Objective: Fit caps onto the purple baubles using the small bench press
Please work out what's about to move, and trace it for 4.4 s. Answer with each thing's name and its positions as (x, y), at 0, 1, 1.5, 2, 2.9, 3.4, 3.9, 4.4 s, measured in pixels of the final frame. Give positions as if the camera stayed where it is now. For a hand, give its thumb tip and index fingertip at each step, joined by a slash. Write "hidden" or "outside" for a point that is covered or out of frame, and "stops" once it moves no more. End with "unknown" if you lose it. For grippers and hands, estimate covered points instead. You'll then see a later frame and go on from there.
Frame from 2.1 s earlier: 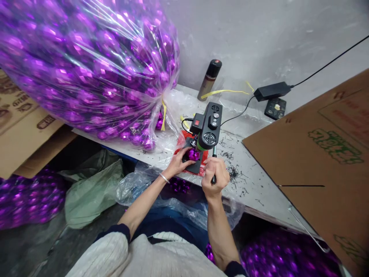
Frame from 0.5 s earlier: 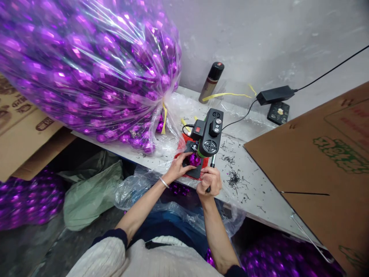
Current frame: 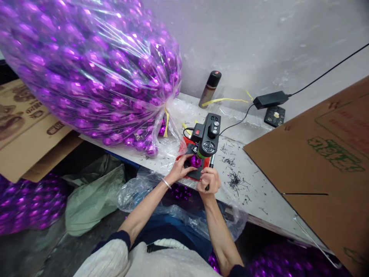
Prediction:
shiny purple bauble: (163, 129) (161, 125) (163, 147) (188, 162) (196, 161) (196, 161) (195, 163) (187, 200)
left hand: (196, 169)/(193, 156) (164, 134)/(166, 126) (170, 149)/(165, 137) (193, 164)/(188, 153) (196, 168)/(193, 154) (195, 168)/(194, 154) (196, 167)/(194, 154) (191, 210)/(192, 189)

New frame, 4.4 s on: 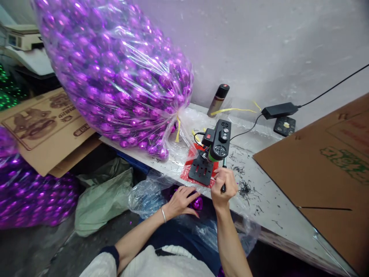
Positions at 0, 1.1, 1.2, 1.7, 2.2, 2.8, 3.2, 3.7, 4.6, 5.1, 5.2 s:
shiny purple bauble: hidden (179, 135) (181, 140) (187, 167) (199, 165) (201, 163) (199, 162) (202, 164) stops
black-handled bench press lever: (224, 182) (222, 182) (222, 182) (222, 184) (223, 183) (223, 183) (223, 183) (232, 179) (220, 183) stops
left hand: (200, 216)/(201, 194) (185, 140)/(182, 131) (184, 141)/(183, 135) (190, 165)/(187, 160) (203, 171)/(198, 159) (204, 169)/(199, 157) (200, 167)/(197, 156) (205, 172)/(203, 158) stops
right hand: (221, 174)/(213, 179) (219, 175)/(212, 180) (219, 175)/(212, 180) (220, 175)/(213, 181) (219, 175)/(212, 179) (219, 176)/(212, 179) (220, 176)/(212, 180) (228, 168)/(219, 174) (217, 179)/(210, 180) stops

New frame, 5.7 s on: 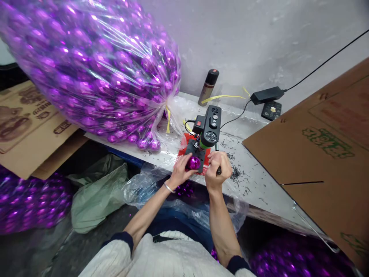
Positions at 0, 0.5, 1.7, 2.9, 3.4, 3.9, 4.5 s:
black-handled bench press lever: (219, 167) (214, 168) (212, 168) stops
large clear bag of purple baubles: (98, 71) (98, 71) (90, 57) (72, 48) (70, 50) (95, 64) (95, 64)
left hand: (198, 172)/(193, 155) (121, 140)/(110, 140) (117, 121)/(109, 119) (122, 114)/(104, 116) (123, 119)/(108, 118) (134, 137)/(126, 136) (171, 131)/(175, 129)
right hand: (216, 157)/(208, 163) (211, 161)/(204, 167) (211, 162)/(203, 169) (209, 163)/(202, 169) stops

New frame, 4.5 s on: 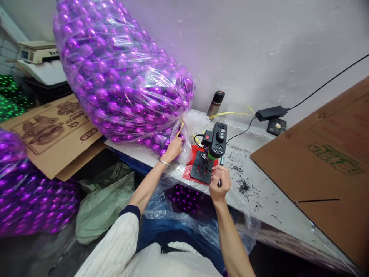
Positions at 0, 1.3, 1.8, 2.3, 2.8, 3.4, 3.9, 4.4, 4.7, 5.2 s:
shiny purple bauble: hidden (176, 142) (191, 165) (201, 164) (201, 165) (205, 165) stops
black-handled bench press lever: (220, 178) (220, 178) (225, 176) (228, 174) (228, 174) (229, 174) (225, 176) (220, 178) stops
left hand: (181, 142)/(185, 140) (180, 143)/(179, 139) (190, 160)/(193, 162) (205, 170)/(198, 158) (205, 172)/(200, 161) (208, 173)/(204, 160) stops
right hand: (217, 172)/(211, 177) (218, 171)/(212, 175) (222, 168)/(215, 170) (223, 166)/(216, 168) (223, 166)/(216, 169) (224, 165)/(217, 169) (222, 169)/(215, 171) (218, 173)/(211, 176) stops

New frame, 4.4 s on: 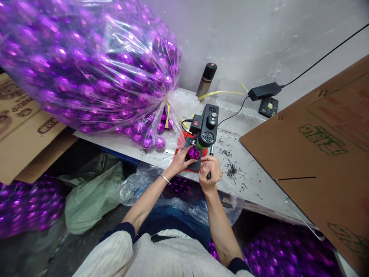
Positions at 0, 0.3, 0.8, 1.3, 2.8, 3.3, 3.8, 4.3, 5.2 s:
shiny purple bauble: hidden hidden hidden hidden (165, 121) (162, 133) (174, 159) (177, 158) (185, 151)
black-handled bench press lever: (209, 169) (210, 169) (209, 169) (209, 169) (212, 167) (211, 167) (211, 168) (212, 169) (222, 164)
left hand: (196, 160)/(194, 147) (197, 160)/(193, 147) (196, 160)/(193, 147) (195, 160)/(193, 147) (174, 128)/(173, 122) (167, 137)/(162, 128) (169, 155)/(176, 156) (170, 153)/(177, 154) (190, 154)/(184, 145)
right hand: (207, 164)/(200, 167) (206, 164)/(200, 166) (206, 165)/(200, 167) (206, 165)/(200, 169) (209, 160)/(202, 166) (208, 160)/(201, 166) (208, 160)/(202, 166) (209, 161)/(202, 165) (216, 151)/(209, 161)

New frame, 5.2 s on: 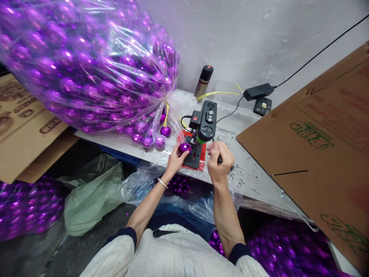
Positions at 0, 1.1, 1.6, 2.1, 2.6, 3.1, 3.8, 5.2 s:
shiny purple bauble: (184, 149) (193, 152) stops
black-handled bench press lever: (219, 157) (207, 163) stops
left hand: (189, 151)/(184, 143) (196, 158)/(192, 146) stops
right hand: (214, 145)/(207, 155) (204, 159)/(198, 163) (204, 160)/(199, 163) (205, 160)/(199, 163) (205, 160)/(199, 164) (206, 159)/(199, 163) (205, 161)/(199, 164) (204, 161)/(199, 165)

